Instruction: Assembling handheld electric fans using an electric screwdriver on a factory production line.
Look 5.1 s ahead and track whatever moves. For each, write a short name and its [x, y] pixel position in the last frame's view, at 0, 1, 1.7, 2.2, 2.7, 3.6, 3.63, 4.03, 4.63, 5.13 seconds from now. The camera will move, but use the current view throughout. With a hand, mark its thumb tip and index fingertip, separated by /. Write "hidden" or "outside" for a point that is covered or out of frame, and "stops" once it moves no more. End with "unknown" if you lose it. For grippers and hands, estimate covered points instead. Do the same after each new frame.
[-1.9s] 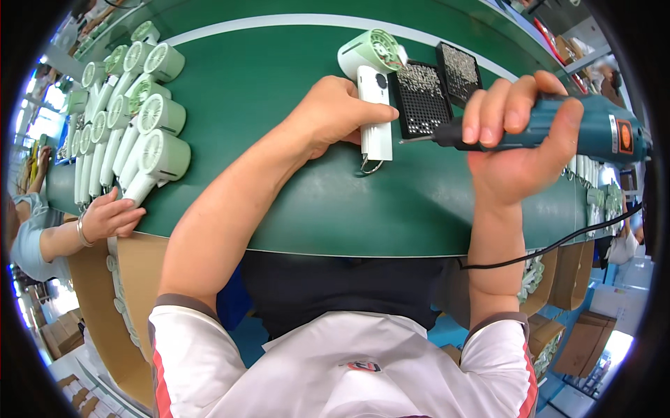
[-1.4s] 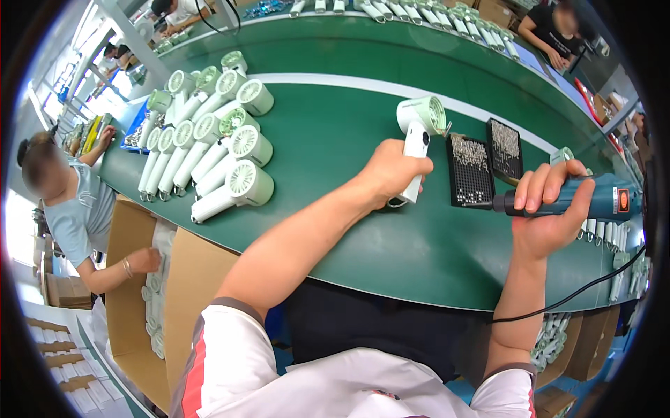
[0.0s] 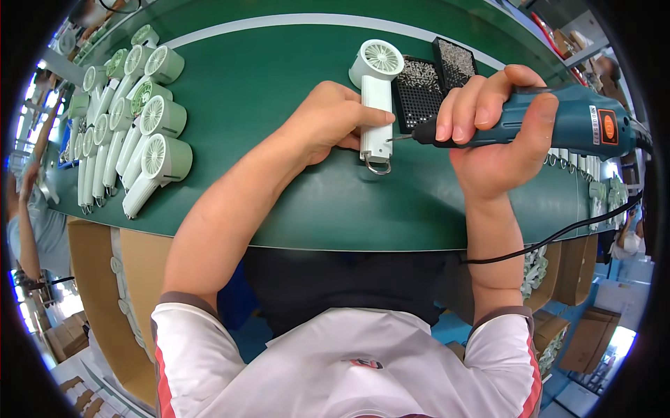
teal electric screwdriver: [539, 120] [507, 119] [487, 100] [573, 266] [475, 172] stops
mint and white handheld fan: [377, 101] [375, 102] [377, 100] [377, 91] [374, 73] [385, 79] [385, 77] [397, 110] [388, 160] [397, 160]
left hand: [393, 111]/[379, 120] [389, 116]/[377, 120] [389, 116]/[379, 121] [395, 115]/[380, 113] [395, 109]/[373, 98] [393, 117]/[365, 87] [393, 119]/[365, 87] [365, 82]/[361, 86] [347, 151]/[369, 114] [342, 151]/[361, 115]
right hand: [550, 104]/[508, 59] [484, 98]/[461, 73] [444, 88]/[427, 86] [540, 217]/[551, 134] [480, 172]/[474, 137] [422, 78]/[447, 40] [413, 73]/[442, 37] [404, 86]/[406, 46] [384, 143]/[378, 91] [387, 140]/[386, 94]

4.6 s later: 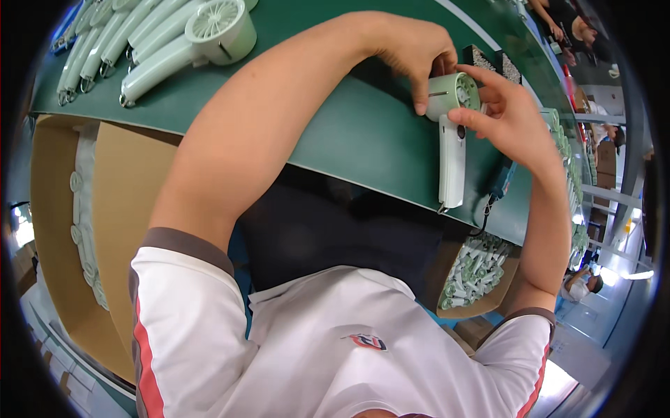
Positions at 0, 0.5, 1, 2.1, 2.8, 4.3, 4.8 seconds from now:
mint and white handheld fan: [452, 131] [461, 134] [436, 133] [385, 92] [381, 91] [414, 123] [426, 131]
left hand: [420, 107]/[444, 84] [418, 105]/[438, 82] [442, 76]/[441, 77] [395, 34]/[402, 28] [394, 76]/[415, 37] [413, 102]/[455, 72] [414, 113]/[453, 85]
right hand: [459, 115]/[463, 71] [463, 114]/[465, 76] [443, 96]/[471, 106] [430, 88]/[440, 102] [418, 88]/[423, 103] [456, 84]/[466, 93] [519, 144]/[511, 120]

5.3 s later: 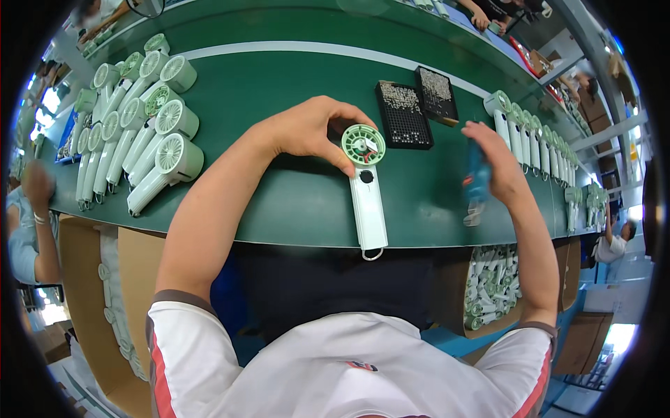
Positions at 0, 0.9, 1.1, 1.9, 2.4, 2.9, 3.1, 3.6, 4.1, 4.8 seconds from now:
teal electric screwdriver: [477, 169] [477, 80] [474, 80] [467, 78] [480, 78] [479, 91] [474, 89] [463, 86] [415, 75] [522, 96]
mint and white handheld fan: [365, 184] [378, 186] stops
left hand: [351, 177]/[376, 133] [364, 180]/[378, 137] unknown
right hand: [480, 160]/[475, 128] [462, 59]/[447, 58] [457, 58]/[444, 61] [439, 66]/[429, 66] [458, 63]/[446, 60] [502, 71]/[452, 51] [484, 71]/[441, 53] [454, 74]/[419, 58] [360, 85]/[357, 92] [507, 78]/[485, 65]

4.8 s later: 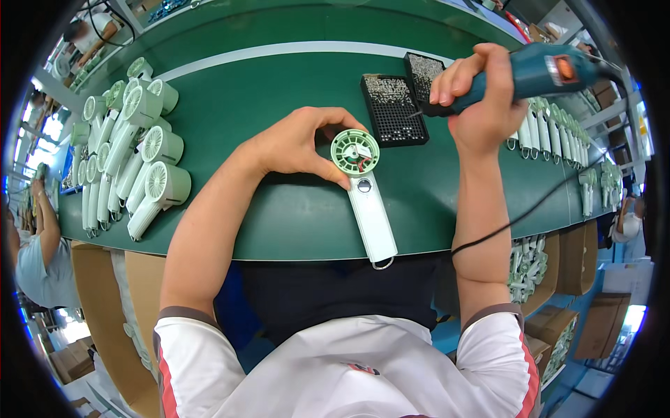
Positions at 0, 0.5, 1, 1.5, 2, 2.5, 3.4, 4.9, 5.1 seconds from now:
teal electric screwdriver: [515, 77] [480, 67] [472, 64] [474, 64] [470, 66] [493, 78] [403, 50] [466, 68] [463, 65]
right hand: [497, 56]/[469, 43] [455, 49]/[440, 51] [443, 51]/[431, 54] [450, 51]/[436, 54] [436, 55]/[429, 57] [489, 46]/[455, 36] [354, 47]/[351, 56] [441, 53]/[428, 53] [435, 52]/[422, 56]

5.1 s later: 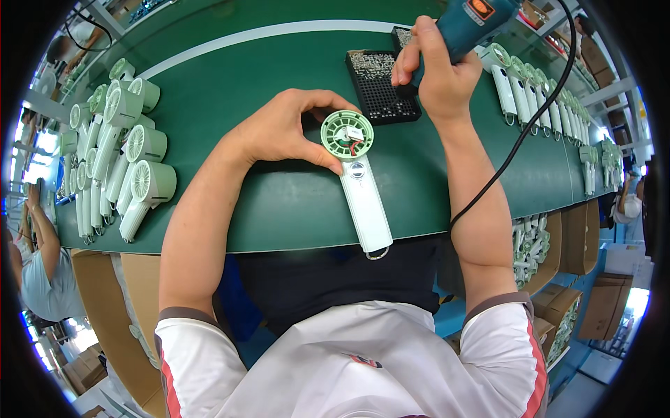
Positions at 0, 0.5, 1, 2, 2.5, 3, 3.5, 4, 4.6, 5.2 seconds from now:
teal electric screwdriver: [455, 36] [455, 36] [487, 47] [400, 47] [406, 42] [561, 137] [453, 136] [463, 129] stops
mint and white handheld fan: [358, 178] [357, 181] [354, 180] [363, 180] [360, 184] [359, 183] [358, 182] [364, 163] [406, 146] [404, 160]
left hand: [339, 174]/[354, 118] [341, 173]/[355, 119] [341, 171]/[358, 118] [335, 174]/[352, 122] [338, 167]/[356, 118] [339, 163]/[359, 115] [340, 162]/[359, 113] [342, 140]/[351, 104] [362, 160]/[362, 68] [359, 166]/[356, 64]
right hand: [424, 23]/[410, 28] [415, 25]/[406, 28] [492, 14]/[437, 5] [342, 68]/[345, 71] [352, 62]/[349, 66] [530, 113]/[526, 91] [463, 128]/[449, 106] [393, 206]/[403, 160] [435, 186]/[450, 148] [422, 215]/[443, 187]

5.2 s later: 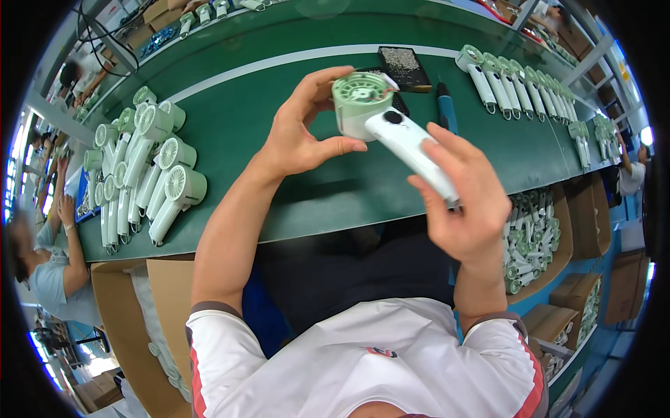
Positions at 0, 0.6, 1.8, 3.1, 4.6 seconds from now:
mint and white handheld fan: [395, 126] [374, 127] [575, 150] [589, 155] [589, 155]
mint and white handheld fan: [144, 144] [144, 144] [144, 144] [146, 148] [326, 130]
left hand: [367, 152]/[355, 73] [359, 131]/[331, 69] [348, 130]/[349, 97] [146, 172]/[133, 157] [362, 149]/[363, 151]
right hand: [420, 177]/[428, 144] [372, 198]/[360, 179] [574, 161]/[581, 160] [528, 189]/[529, 180] [376, 185]/[359, 162]

